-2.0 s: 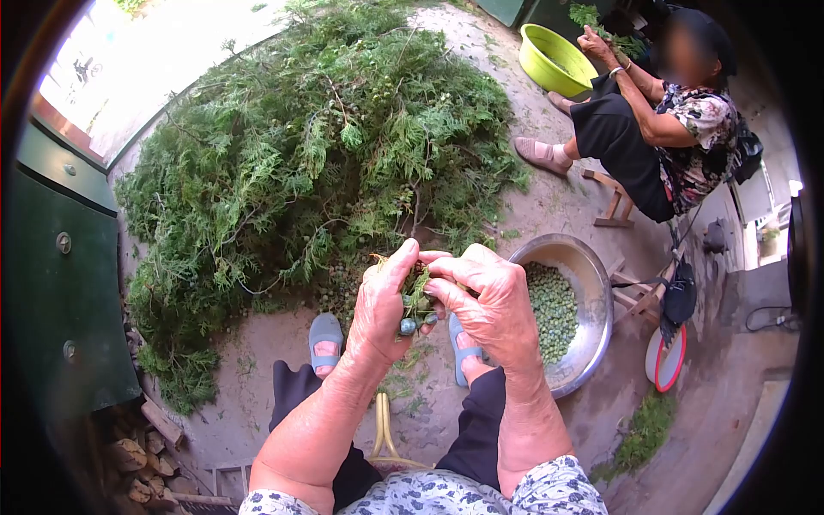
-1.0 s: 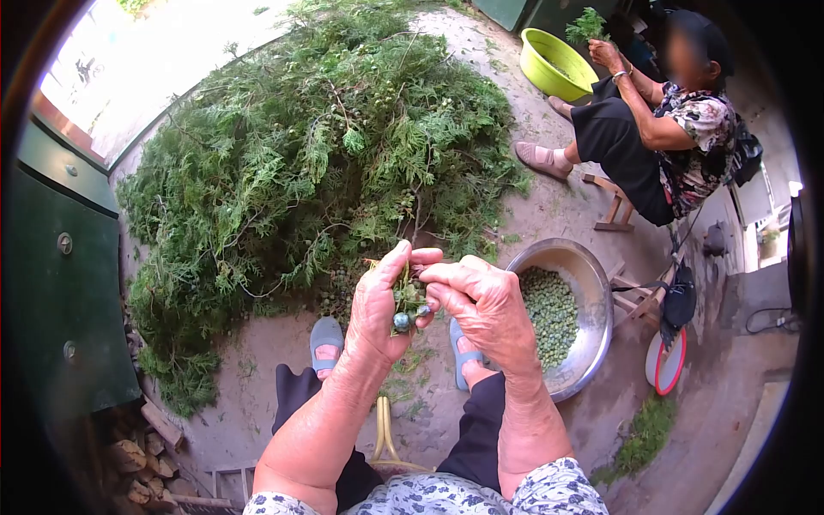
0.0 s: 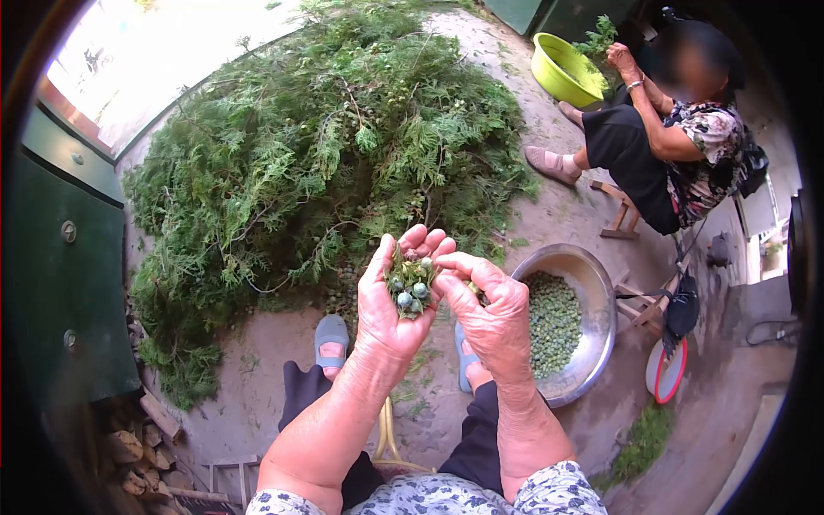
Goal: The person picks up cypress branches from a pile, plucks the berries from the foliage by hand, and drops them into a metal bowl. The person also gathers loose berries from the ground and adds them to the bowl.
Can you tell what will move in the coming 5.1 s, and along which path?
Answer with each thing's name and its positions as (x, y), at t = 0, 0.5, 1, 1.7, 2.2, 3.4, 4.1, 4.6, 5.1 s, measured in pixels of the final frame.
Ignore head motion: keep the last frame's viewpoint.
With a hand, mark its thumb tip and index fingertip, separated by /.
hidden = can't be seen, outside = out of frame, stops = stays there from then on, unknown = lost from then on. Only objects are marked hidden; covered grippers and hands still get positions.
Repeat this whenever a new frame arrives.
handful of cypress berries and sprigs: (411, 283) (419, 285) (422, 292) (424, 298) (427, 294) (413, 283) (416, 286) (420, 284) (423, 294)
left hand: (384, 235)/(419, 231) (390, 237)/(433, 230) (398, 241)/(441, 233) (403, 241)/(445, 234) (406, 241)/(446, 238) (383, 236)/(425, 218) (390, 240)/(433, 224) (390, 238)/(436, 221) (398, 245)/(444, 230)
right hand: (445, 281)/(445, 260) (463, 271)/(460, 246) (463, 270)/(462, 252) (449, 282)/(449, 269) (506, 249)/(510, 239) (444, 294)/(449, 279) (451, 281)/(456, 259) (479, 262)/(475, 250) (476, 265)/(477, 257)

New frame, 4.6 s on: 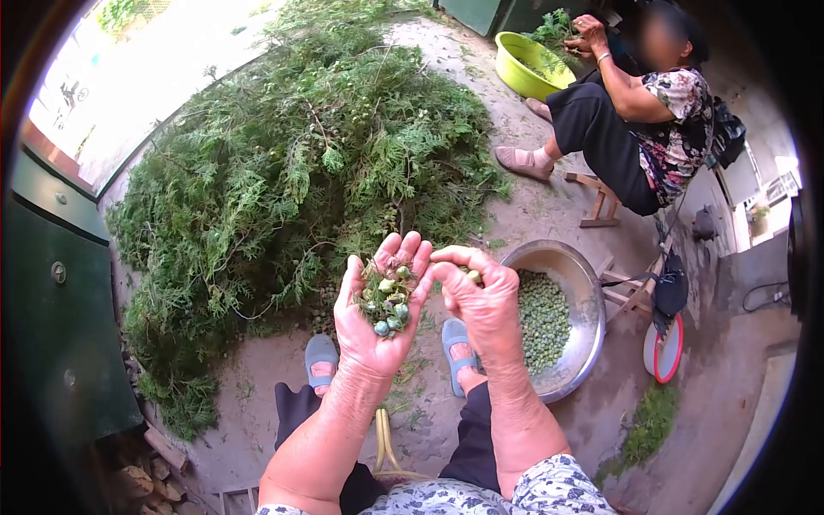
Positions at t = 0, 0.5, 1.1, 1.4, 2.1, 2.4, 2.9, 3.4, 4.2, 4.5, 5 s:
handful of cypress berries and sprigs: (386, 299) (391, 307) (388, 309) (393, 308) (404, 320) (402, 321) (399, 314) (395, 309) (414, 318) (416, 313) (393, 303)
left hand: (353, 257)/(396, 236) (361, 263)/(404, 244) (364, 261)/(404, 243) (364, 261)/(407, 243) (375, 270)/(421, 259) (377, 266)/(428, 257) (370, 266)/(416, 255) (369, 262)/(410, 246) (392, 270)/(427, 264) (392, 268)/(431, 261) (365, 259)/(406, 246)
right hand: (439, 271)/(435, 260) (437, 274)/(438, 267) (570, 292)/(571, 286) (580, 266)/(579, 255) (438, 285)/(436, 262) (461, 259)/(458, 248) (424, 294)/(424, 281) (538, 264)/(540, 252) (431, 277)/(432, 270) (451, 259)/(452, 252) (458, 277)/(451, 268)

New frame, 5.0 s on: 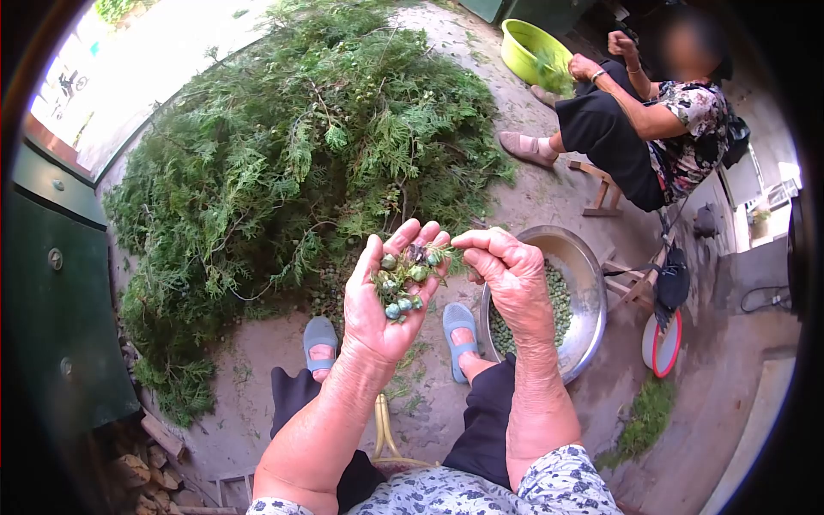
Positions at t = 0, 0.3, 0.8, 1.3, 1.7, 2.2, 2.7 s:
handful of cypress berries and sprigs: (400, 282) (395, 279) (396, 280) (398, 282) (412, 301) (406, 293) (380, 278)
left hand: (372, 235)/(415, 223) (363, 232)/(405, 216) (365, 235)/(410, 217) (364, 233)/(416, 220) (381, 237)/(441, 234) (368, 238)/(430, 230) (335, 230)/(389, 211)
right hand: (469, 255)/(462, 246) (469, 283)/(465, 276) (464, 256)/(467, 233) (468, 250)/(461, 235) (422, 275)/(414, 259) (464, 239)/(461, 227) (408, 297)/(405, 279)

